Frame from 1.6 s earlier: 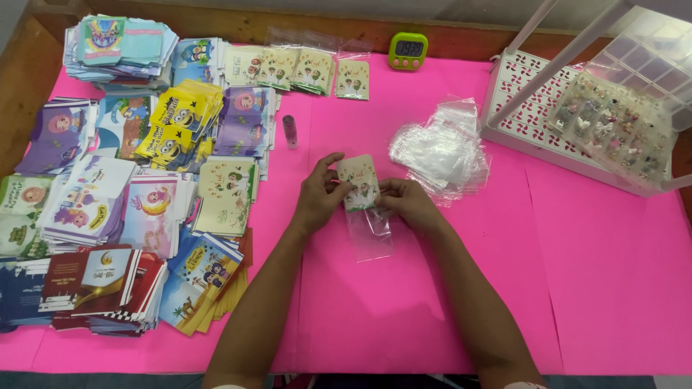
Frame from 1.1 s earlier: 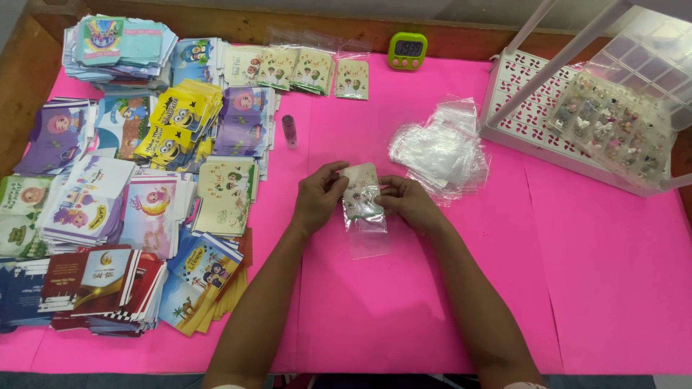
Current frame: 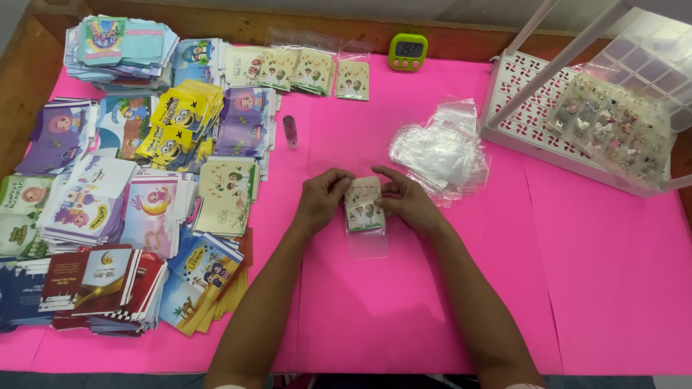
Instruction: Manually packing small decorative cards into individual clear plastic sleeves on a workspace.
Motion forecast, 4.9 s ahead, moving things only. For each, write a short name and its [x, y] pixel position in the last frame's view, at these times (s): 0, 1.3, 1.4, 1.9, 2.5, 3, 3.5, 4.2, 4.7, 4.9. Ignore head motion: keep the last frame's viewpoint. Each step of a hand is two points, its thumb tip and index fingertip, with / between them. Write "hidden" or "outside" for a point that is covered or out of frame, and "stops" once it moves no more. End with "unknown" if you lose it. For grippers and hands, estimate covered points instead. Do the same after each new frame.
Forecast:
clear plastic sleeve: [367, 220] [364, 214] [362, 213] [362, 210] [362, 210] [363, 213] [362, 213] [357, 204] stops
left hand: [348, 179]/[355, 176] [359, 192]/[358, 187] [356, 188]/[357, 185] [354, 181]/[355, 180] [355, 181]/[356, 180] [358, 185]/[357, 185] [359, 190]/[360, 185] [351, 177]/[354, 176] [355, 179]/[355, 183] [355, 181]/[355, 185]
right hand: [374, 205]/[373, 169] [374, 200]/[370, 183] [373, 201]/[370, 178] [369, 211]/[366, 198] [368, 212]/[366, 199] [369, 211]/[366, 198] [367, 216]/[367, 201] stops

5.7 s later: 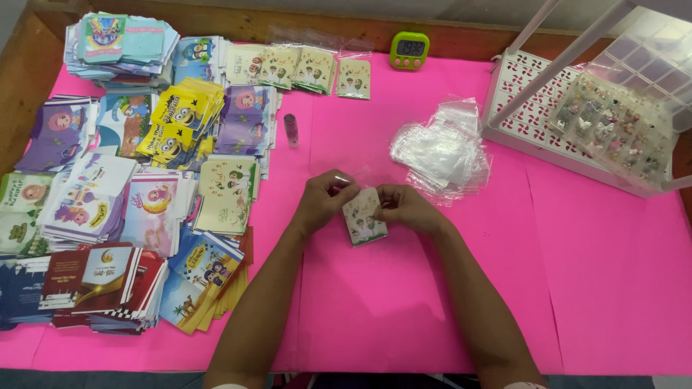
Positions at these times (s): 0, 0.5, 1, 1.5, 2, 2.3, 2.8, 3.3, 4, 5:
small cream illustrated cards: [364, 216] [365, 216] [368, 217] [369, 216] [371, 217] [368, 212] [368, 188] [357, 175] [356, 154] [359, 74]
clear plastic sleeve: [362, 210] [363, 210] [365, 209] [365, 209] [368, 210] [366, 206] [369, 179] [357, 167] [357, 146] [361, 67]
left hand: [359, 188]/[357, 186] [360, 189]/[359, 188] [362, 189]/[362, 186] [363, 190]/[363, 189] [364, 193]/[366, 187] [358, 190]/[359, 169] [350, 185]/[338, 147] [338, 174]/[319, 140] [338, 167]/[313, 135] [336, 170]/[325, 140]
right hand: [365, 218]/[364, 206] [369, 216]/[366, 205] [366, 213]/[363, 204] [367, 209]/[367, 203] [367, 205]/[367, 203] [369, 203]/[367, 200] [376, 194]/[375, 183] [370, 200]/[377, 190] [358, 178]/[363, 173] [370, 105]/[361, 100]

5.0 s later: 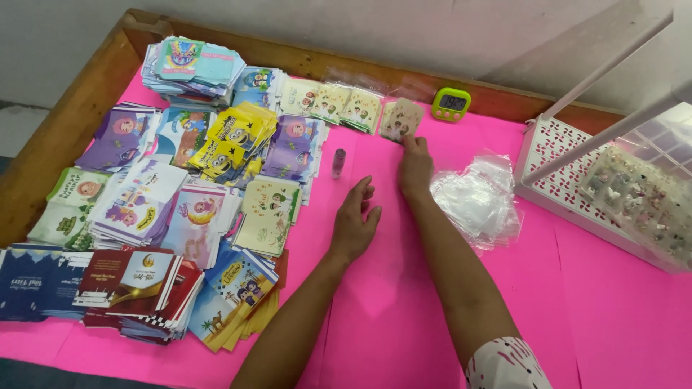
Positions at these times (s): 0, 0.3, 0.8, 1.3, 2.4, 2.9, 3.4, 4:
unfolded cream envelope with white back: [267, 216] [267, 216] [267, 216] [267, 216] [267, 216] [272, 211] [370, 229] [376, 238]
left hand: [377, 208]/[370, 178] [378, 208]/[372, 179] [378, 209]/[373, 179] [380, 209]/[381, 190] [299, 197]/[301, 191] [307, 194]/[309, 190] [374, 207]/[377, 192] [362, 207]/[362, 186]
right hand: [409, 149]/[401, 143] [409, 146]/[402, 141] [408, 149]/[397, 132] [411, 158]/[406, 137] [373, 228]/[381, 204] [373, 227]/[381, 204] [388, 215]/[391, 196] [398, 215]/[399, 204]

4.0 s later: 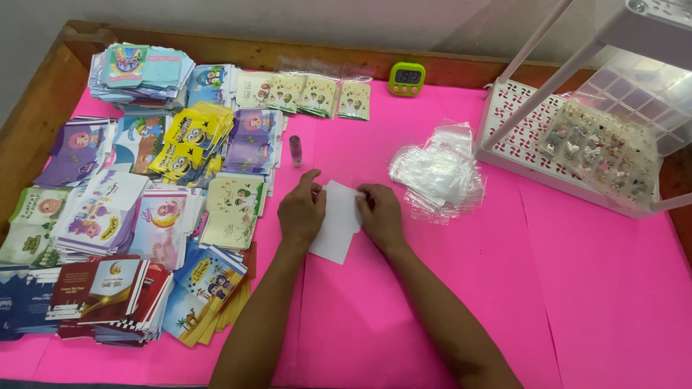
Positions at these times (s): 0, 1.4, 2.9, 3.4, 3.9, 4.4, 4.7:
unfolded cream envelope with white back: [337, 221] [346, 222] [348, 217] stops
glue stick: [295, 150] [307, 166] [326, 178] [327, 176] [330, 184] [330, 196] [330, 202]
left hand: [321, 193]/[318, 173] [309, 169]/[304, 162] [335, 185]/[329, 163] [336, 180]/[333, 164] [337, 186]/[337, 176] [336, 198]/[337, 191] [333, 208]/[338, 199]

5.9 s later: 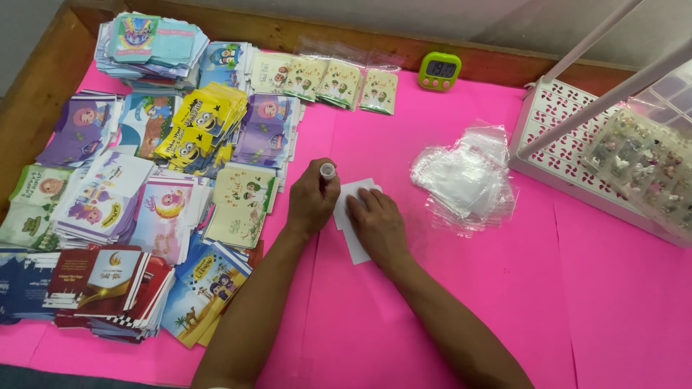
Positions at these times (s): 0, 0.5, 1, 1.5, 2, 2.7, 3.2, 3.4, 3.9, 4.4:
glue stick: [328, 176] [342, 174] [349, 171] [356, 170] [366, 166] [353, 173] [308, 153] stops
left hand: [333, 177]/[331, 168] [347, 179]/[345, 161] [356, 179]/[352, 158] [362, 178]/[359, 159] [371, 176]/[369, 156] [343, 183]/[348, 166] [315, 163]/[296, 132] [314, 165]/[293, 132] [311, 192]/[320, 185] [319, 195]/[324, 195]
right hand: [350, 206]/[350, 198] [347, 206]/[348, 198] [345, 208]/[346, 199] [346, 209]/[348, 200] [348, 210]/[349, 204] [346, 209]/[349, 202] [344, 208]/[348, 183] [346, 209]/[347, 178] [344, 209]/[351, 191] [354, 201]/[355, 188]

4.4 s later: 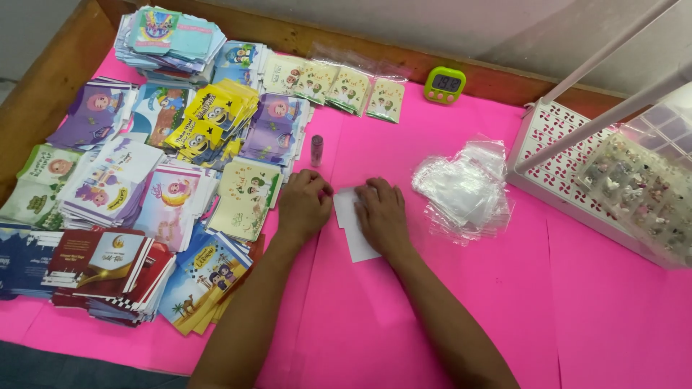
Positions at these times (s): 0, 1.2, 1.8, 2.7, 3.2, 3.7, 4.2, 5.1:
left hand: [324, 195]/[329, 194] [343, 205]/[339, 199] [344, 213]/[342, 200] [347, 222]/[347, 194] [351, 217]/[344, 198] [353, 221]/[344, 200] [350, 219]/[344, 203] [346, 222]/[346, 201]
right hand: [357, 202]/[359, 191] [356, 206]/[358, 188] [355, 205]/[358, 189] [356, 207]/[360, 193] [358, 205]/[354, 196] [351, 211]/[354, 193] [370, 205]/[368, 193] [365, 238]/[371, 205]

